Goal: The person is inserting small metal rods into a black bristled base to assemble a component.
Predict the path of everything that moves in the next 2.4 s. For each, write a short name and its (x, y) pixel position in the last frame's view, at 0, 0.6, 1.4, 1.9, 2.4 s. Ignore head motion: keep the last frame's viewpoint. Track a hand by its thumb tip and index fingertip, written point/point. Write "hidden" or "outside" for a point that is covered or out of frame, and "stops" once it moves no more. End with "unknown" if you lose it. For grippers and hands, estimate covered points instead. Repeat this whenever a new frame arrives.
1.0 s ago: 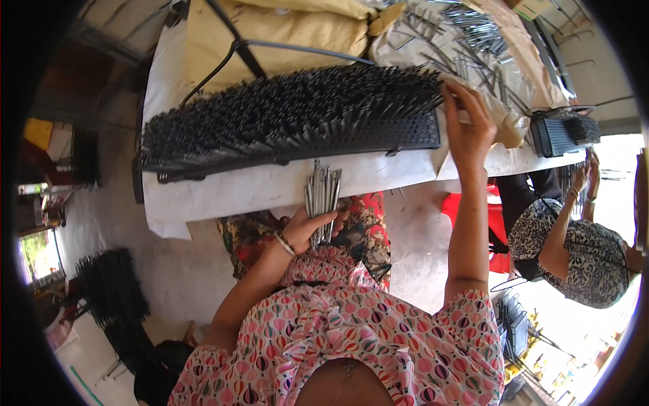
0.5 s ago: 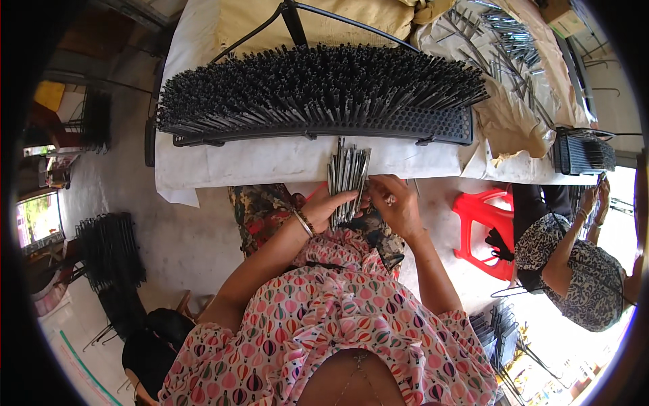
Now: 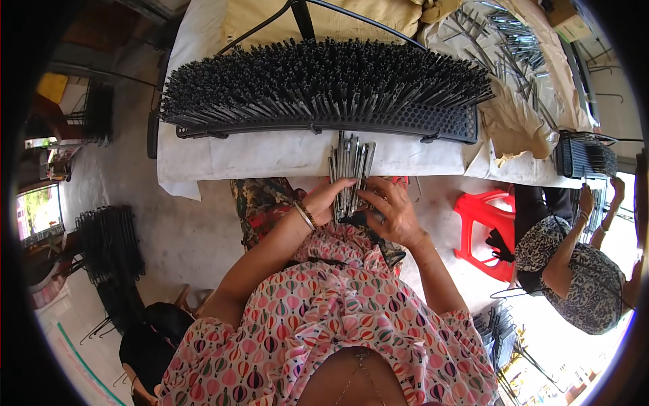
thin metal rod: hidden (377, 167) (490, 96) hidden hidden
thin metal rod: hidden hidden hidden (371, 173) (388, 176)
left hand: (352, 180)/(362, 180) (358, 180)/(364, 180) (356, 174)/(368, 178) (362, 185)/(368, 181) (366, 187)/(371, 182)
right hand: (373, 208)/(365, 191) (384, 202)/(380, 191) (495, 98)/(501, 88) (392, 171)/(391, 166) (396, 167)/(397, 157)

